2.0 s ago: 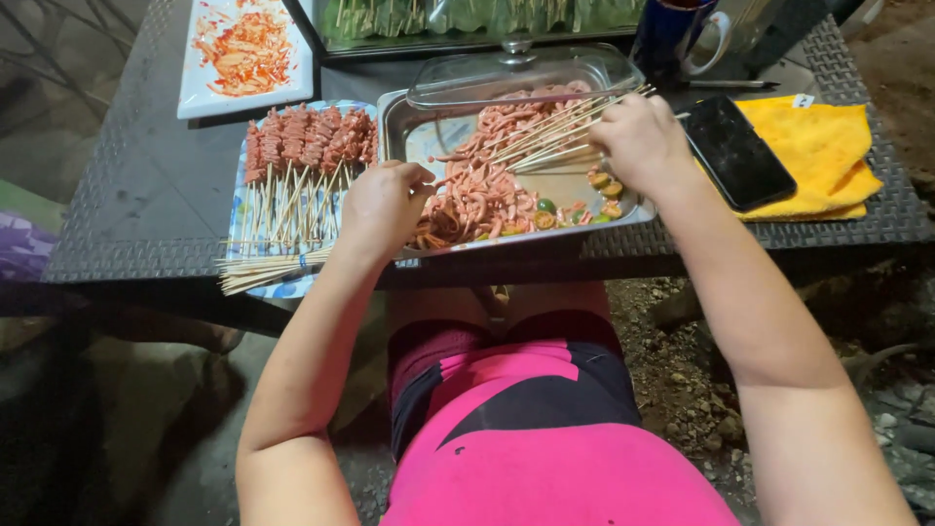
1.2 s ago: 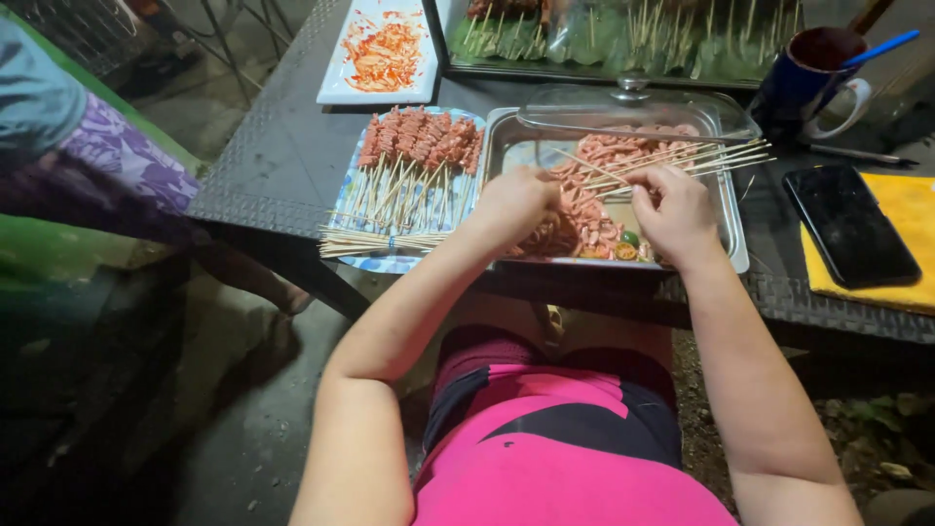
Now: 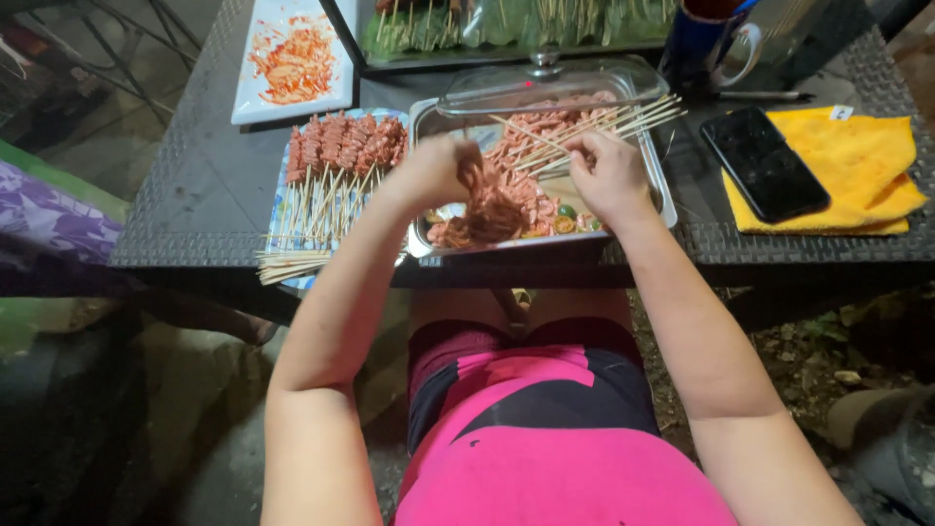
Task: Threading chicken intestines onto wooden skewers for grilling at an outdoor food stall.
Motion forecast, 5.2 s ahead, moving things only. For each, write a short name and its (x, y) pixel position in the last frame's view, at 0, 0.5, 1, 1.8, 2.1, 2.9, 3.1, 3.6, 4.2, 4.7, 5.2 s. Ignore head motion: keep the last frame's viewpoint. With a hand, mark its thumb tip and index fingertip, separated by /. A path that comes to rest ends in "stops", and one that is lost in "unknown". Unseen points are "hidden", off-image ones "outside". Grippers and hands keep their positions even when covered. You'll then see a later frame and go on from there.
bunch of loose wooden skewers: (602, 130) (602, 130) (602, 130) (596, 133) (599, 133) (752, 137) (747, 143) (655, 153) (634, 155) (632, 151) (636, 145)
pile of raw chicken intestines: (504, 197) (510, 193) (499, 195) (507, 196) (506, 192) (542, 194) (538, 199) (526, 206) (507, 200) (513, 204) (486, 207)
left hand: (468, 197)/(479, 174) (462, 253)/(468, 205) (444, 173)/(473, 154) (513, 151)/(518, 128) (520, 141)/(513, 132) (639, 152)/(603, 93) (625, 122)/(622, 107) (505, 223)/(526, 195) (632, 162)/(627, 157) (511, 231)/(522, 224) (587, 153)/(565, 108)
right hand: (574, 156)/(566, 150) (579, 149)/(569, 142) (581, 152)/(571, 144) (591, 141)/(593, 136) (592, 137)/(594, 137) (806, 146)/(784, 155) (790, 147)/(769, 159) (667, 159)/(659, 162) (650, 161)/(634, 158) (648, 164)/(634, 155) (652, 158)/(636, 147)

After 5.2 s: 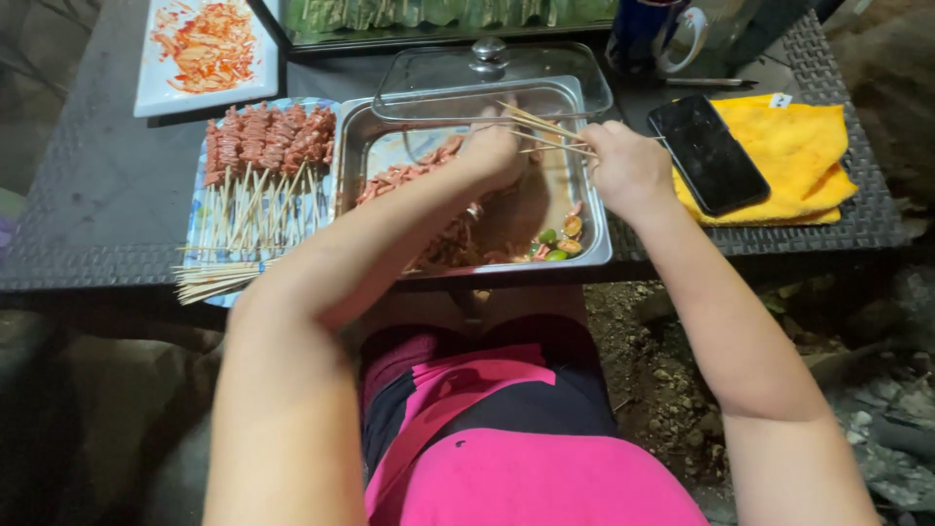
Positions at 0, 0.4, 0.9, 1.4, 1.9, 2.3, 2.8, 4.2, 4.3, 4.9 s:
bunch of loose wooden skewers: (580, 140) (580, 141) (579, 142) (578, 142) (531, 152) (538, 159) stops
single wooden skewer: hidden hidden hidden hidden hidden hidden (521, 163) (465, 152) (463, 152) (471, 155)
pile of raw chicken intestines: (431, 205) (431, 196) (442, 215) (436, 220) (416, 215) (405, 218) (435, 216) (407, 225) (407, 225) (436, 220)
pink chicken intestine strand: hidden hidden hidden hidden hidden hidden hidden (381, 162) (380, 165) (409, 191)
left hand: (533, 146)/(509, 98) (575, 197)/(566, 182) (463, 242)/(462, 235) (496, 213)/(504, 195) (376, 227)/(401, 231) (377, 222)/(383, 215) (461, 216)/(468, 212) (383, 177)/(391, 140) (396, 186)/(391, 143) (416, 192)/(420, 178)
right hand: (596, 155)/(580, 143) (592, 156)/(579, 143) (592, 151)/(579, 144) (594, 142)/(592, 147) (550, 154)/(543, 158) (524, 191)/(542, 130) (532, 174)/(520, 162) (494, 166)/(479, 158) stops

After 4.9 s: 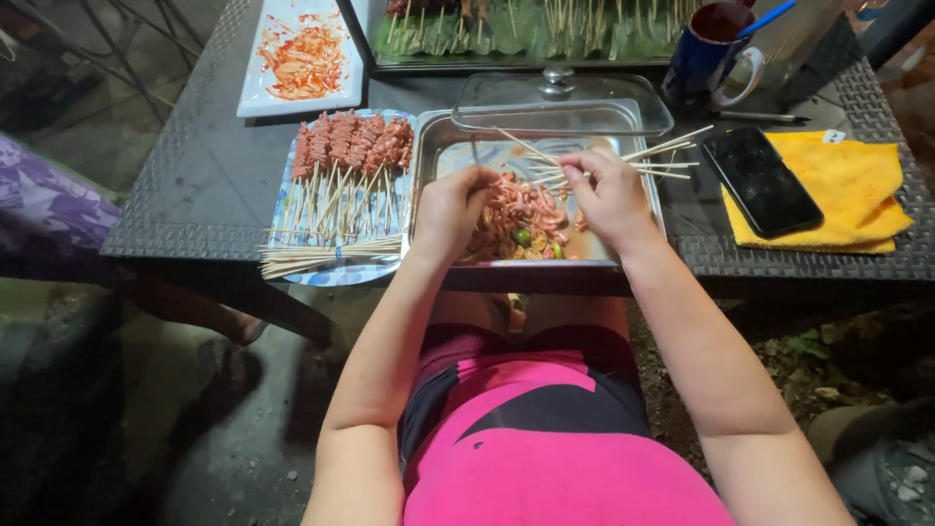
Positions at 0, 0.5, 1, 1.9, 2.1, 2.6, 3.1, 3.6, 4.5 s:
single wooden skewer: (549, 159) (548, 152) (542, 164) (544, 165) (546, 167) (542, 178) (548, 170) (545, 164) (539, 177)
pink chicken intestine strand: (486, 190) (488, 161) (482, 161) (503, 151) (499, 152) (500, 168) (503, 154) (507, 148) (500, 166)
left hand: (493, 191)/(499, 178) (492, 145)/(493, 131) (483, 146)/(484, 129) (506, 162)/(508, 138) (491, 154)/(484, 136) (501, 166)/(504, 151) (491, 157)/(492, 138) (504, 168)/(507, 141) (491, 156)/(497, 145)
right hand: (566, 169)/(555, 160) (566, 163)/(555, 155) (560, 176)/(550, 167) (558, 177)/(550, 170) (564, 178)/(554, 171) (559, 186)/(550, 179) (561, 177)/(555, 172) (558, 175)/(552, 168) (555, 184)/(545, 178)

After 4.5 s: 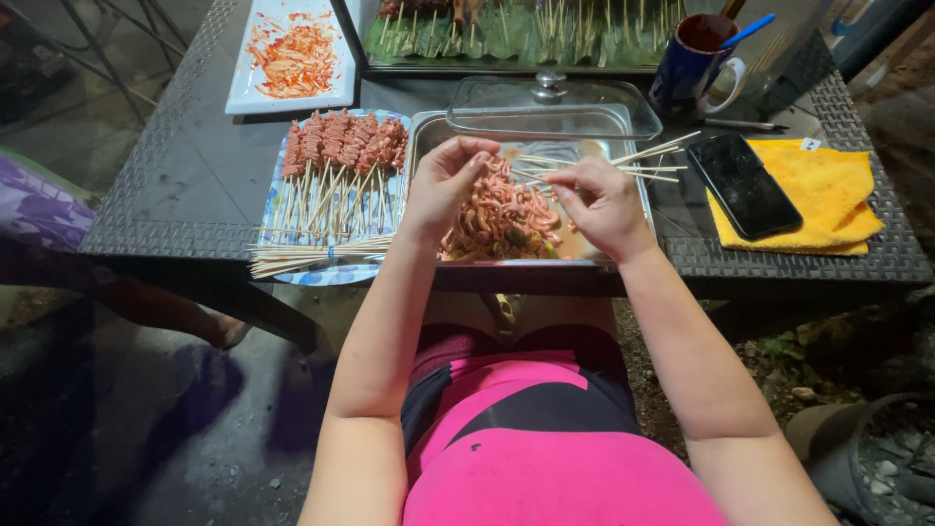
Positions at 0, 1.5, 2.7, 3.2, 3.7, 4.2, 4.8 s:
single wooden skewer: (536, 178) (546, 167) (546, 170) (546, 165) (561, 155) (561, 155) (545, 167)
pink chicken intestine strand: (498, 167) (514, 150) (519, 161) (525, 157) (542, 142) (542, 142) (525, 159)
pink chicken intestine strand: hidden hidden hidden hidden hidden (513, 156) (484, 157)
left hand: (490, 157)/(495, 146) (506, 161)/(514, 137) (493, 157)/(489, 138) (504, 166)/(516, 148) (495, 171)/(502, 166) (509, 170)/(500, 166) (482, 148)/(485, 133)
right hand: (552, 185)/(542, 179) (558, 173)/(552, 166) (558, 182)/(552, 174) (559, 178)/(552, 169) (576, 169)/(569, 161) (576, 169)/(571, 161) (560, 178)/(553, 172)

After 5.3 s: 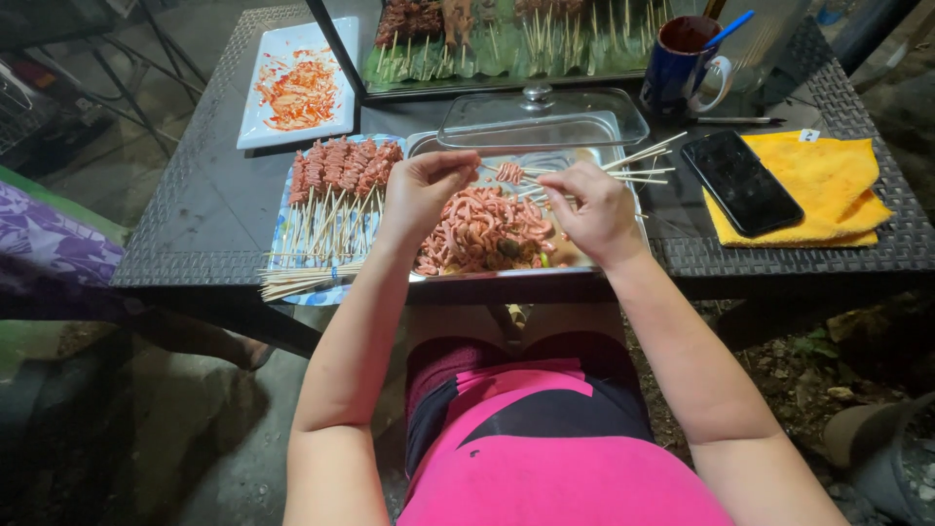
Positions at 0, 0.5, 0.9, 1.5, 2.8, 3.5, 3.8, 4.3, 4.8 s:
pink chicken intestine strand: (475, 167) (489, 168) (484, 181) (489, 180) (509, 158) (499, 171) stops
pink chicken intestine strand: hidden hidden hidden hidden hidden (471, 164) (471, 163) (467, 158) (490, 159)
left hand: (473, 171)/(475, 153) (484, 183)/(484, 148) (470, 169)/(475, 156) (475, 180)/(477, 163) (512, 206)/(504, 215) (474, 167)/(474, 151) (475, 167)/(476, 148) (465, 165)/(472, 147) (489, 176)/(499, 157)

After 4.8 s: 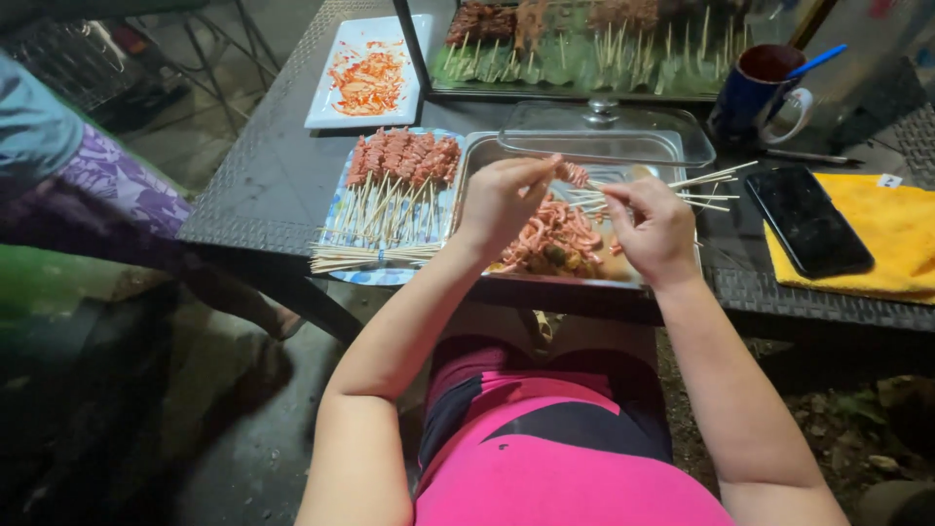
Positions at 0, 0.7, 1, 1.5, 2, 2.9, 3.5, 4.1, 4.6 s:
single wooden skewer: (595, 184) (589, 194) (588, 198) (589, 195) (594, 194) (592, 196) stops
pink chicken intestine strand: (579, 177) (572, 188) (570, 193) (572, 189) (577, 185) (575, 188) (571, 198) stops
pink chicken intestine strand: (565, 171) (560, 184) (558, 189) (561, 185) (566, 180) (564, 184) (559, 194) stops
pink chicken intestine strand: (554, 164) (541, 178) (540, 186) (540, 179) (553, 174) (542, 179) stops
left hand: (550, 181)/(564, 163) (531, 170)/(540, 159) (538, 181)/(546, 170) (528, 177)/(534, 159) (544, 188)/(554, 170) (528, 180)/(514, 165) (532, 184)/(531, 154) (531, 177)/(536, 158) (538, 187)/(537, 173)

